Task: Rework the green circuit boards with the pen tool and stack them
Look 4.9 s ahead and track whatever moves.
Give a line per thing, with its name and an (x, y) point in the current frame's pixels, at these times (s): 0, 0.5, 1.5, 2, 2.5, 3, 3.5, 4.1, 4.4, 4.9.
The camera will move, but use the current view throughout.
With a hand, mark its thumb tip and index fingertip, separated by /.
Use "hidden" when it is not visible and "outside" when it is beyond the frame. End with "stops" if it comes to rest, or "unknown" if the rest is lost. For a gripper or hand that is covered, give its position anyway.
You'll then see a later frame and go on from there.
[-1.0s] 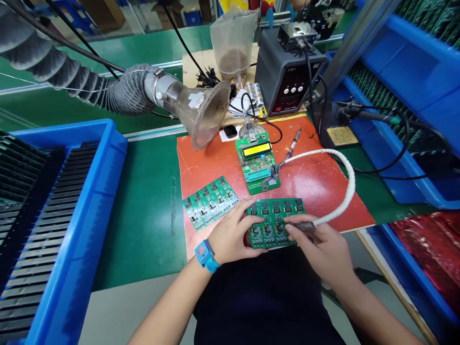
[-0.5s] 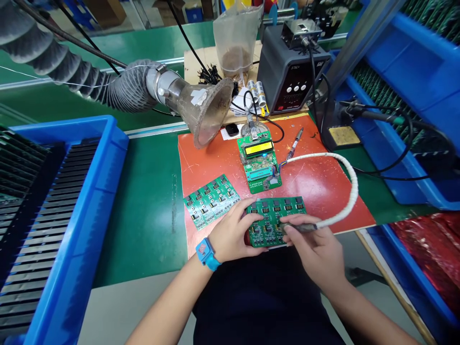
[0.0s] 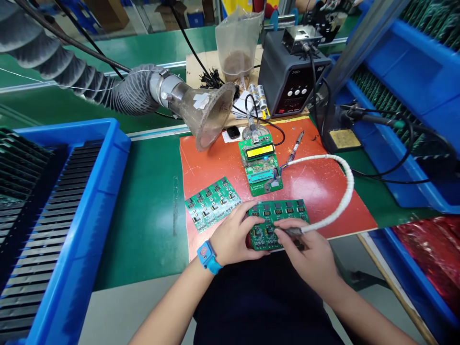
pen tool with white wrapped cable: (295, 231) (296, 232) (297, 231) (296, 230) (295, 230) (296, 230) (295, 232) (283, 234) stops
right hand: (280, 231)/(280, 229) (281, 229)/(280, 229) (280, 228)/(280, 229) (279, 228)/(279, 228) (279, 228)/(279, 228) (279, 229)/(278, 226) (278, 232)/(277, 229) (269, 233)/(268, 231) stops

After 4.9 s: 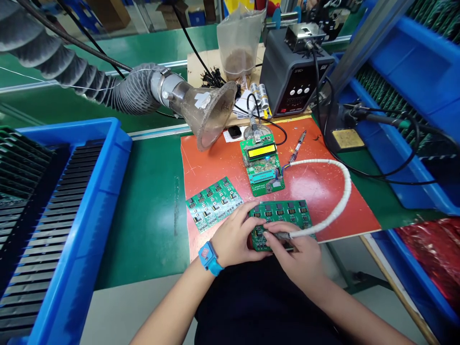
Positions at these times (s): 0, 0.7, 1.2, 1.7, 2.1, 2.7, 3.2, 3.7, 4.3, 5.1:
pen tool with white wrapped cable: (284, 236) (284, 234) (284, 235) (284, 236) (284, 235) (284, 233) (345, 221) (337, 225) (335, 229) (336, 230)
green circuit board panel: (280, 224) (281, 225) (280, 225) (280, 225) (280, 226) (280, 226) (230, 207) (214, 204) stops
left hand: (267, 252)/(266, 222) (269, 253)/(266, 223) (269, 252)/(266, 223) (270, 256)/(266, 222) (270, 254)/(266, 223) (272, 257)/(267, 219) (227, 236)/(212, 204) (244, 243)/(242, 217) (264, 255)/(262, 229) (264, 256)/(258, 235)
right hand: (270, 233)/(268, 231) (270, 232)/(269, 231) (269, 233)/(268, 232) (269, 233)/(268, 232) (269, 232)/(268, 232) (268, 233)/(267, 232) (323, 221)/(324, 214) (319, 223)/(318, 218) (317, 227)/(315, 222) (316, 229)/(314, 224)

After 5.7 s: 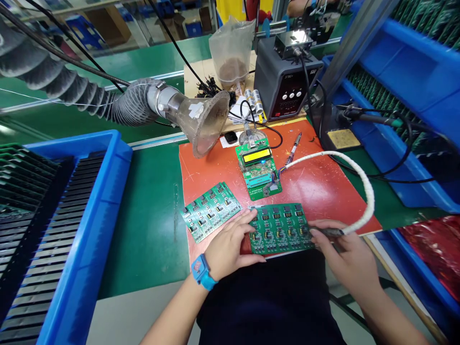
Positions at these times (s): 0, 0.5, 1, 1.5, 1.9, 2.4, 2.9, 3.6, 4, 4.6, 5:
pen tool with white wrapped cable: (333, 232) (334, 232) (334, 232) (333, 232) (334, 230) (327, 232) (320, 231) stops
left hand: (267, 264)/(258, 231) (267, 262)/(267, 232) (267, 263)/(261, 224) (266, 262)/(264, 234) (266, 262)/(256, 239) (267, 262)/(256, 239) (266, 262)/(256, 239) (273, 266)/(272, 228) (277, 258)/(279, 228) (276, 258)/(276, 229) (275, 259)/(271, 226)
right hand: (314, 231)/(314, 227) (314, 232)/(314, 227) (313, 232)/(314, 227) (314, 232)/(314, 227) (315, 230)/(315, 225) (307, 230)/(306, 226) (301, 230)/(300, 226) stops

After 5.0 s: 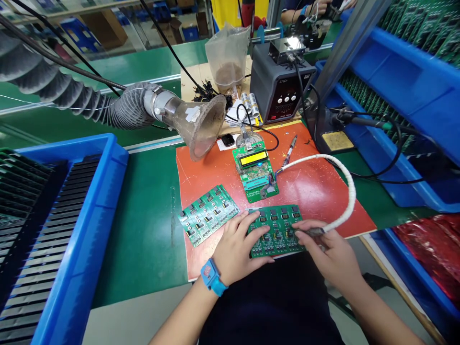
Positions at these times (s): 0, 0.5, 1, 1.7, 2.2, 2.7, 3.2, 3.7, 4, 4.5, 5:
pen tool with white wrapped cable: (316, 232) (316, 231) (317, 231) (305, 234) stops
left hand: (273, 262)/(269, 228) (270, 260)/(260, 238) (270, 259)/(261, 238) (270, 257)/(262, 238) (269, 258)/(263, 238) (270, 257)/(261, 238) (271, 258)/(263, 234) (271, 258)/(256, 239) stops
right hand: (299, 233)/(300, 230) (299, 233)/(300, 229) (299, 232)/(300, 229) (288, 236)/(288, 231) stops

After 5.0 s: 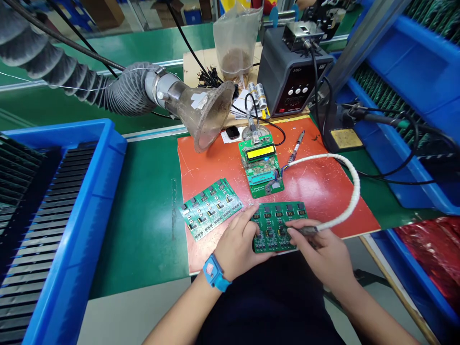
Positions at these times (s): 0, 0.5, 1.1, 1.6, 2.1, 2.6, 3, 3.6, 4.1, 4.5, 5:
pen tool with white wrapped cable: (310, 230) (310, 232) (299, 232) stops
left hand: (274, 252)/(260, 238) (277, 256)/(262, 233) (275, 254)/(262, 233) (276, 255)/(263, 233) (274, 253)/(262, 234) (274, 253)/(262, 233) (275, 255)/(262, 233) (275, 256)/(262, 234) (275, 257)/(262, 231) (275, 262)/(267, 212) (274, 258)/(266, 211)
right hand: (292, 230)/(292, 226) (293, 232)/(292, 226) (283, 232)/(281, 228) (280, 230)/(278, 229) (280, 232)/(278, 229) (280, 231)/(279, 229) (280, 232)/(279, 230) (280, 232)/(279, 229) (281, 230)/(279, 230) (279, 230)/(277, 228) (277, 233)/(276, 229)

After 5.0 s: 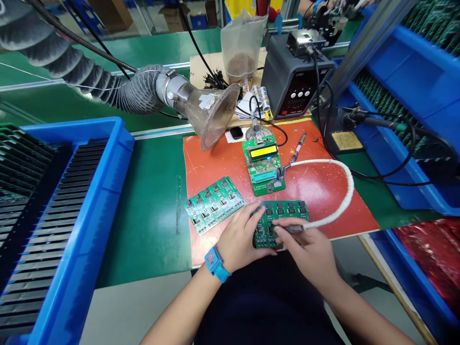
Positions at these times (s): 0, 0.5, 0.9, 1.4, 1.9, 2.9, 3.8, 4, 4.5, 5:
pen tool with white wrapped cable: (296, 228) (286, 230) (283, 232) (284, 232) (284, 232) (283, 231) (283, 231) (284, 230) (337, 225) (334, 223)
green circuit board panel: (281, 224) (281, 224) (281, 224) (281, 224) (281, 224) (281, 224) (282, 224) (282, 225) (260, 217) (215, 203)
left hand: (275, 254)/(268, 208) (275, 252)/(268, 208) (270, 245)/(268, 208) (269, 245)/(267, 208) (270, 246)/(266, 208) (270, 245)/(267, 208) (269, 244)/(271, 205) (269, 244)/(273, 205) (252, 244)/(244, 201) (222, 225)/(209, 199)
right hand: (279, 229)/(277, 225) (271, 230)/(268, 226) (269, 228)/(267, 227) (270, 229)/(268, 228) (269, 229)/(268, 227) (269, 228)/(268, 227) (269, 229)/(267, 228) (270, 229)/(268, 228) (317, 223)/(316, 219) (318, 222)/(317, 219)

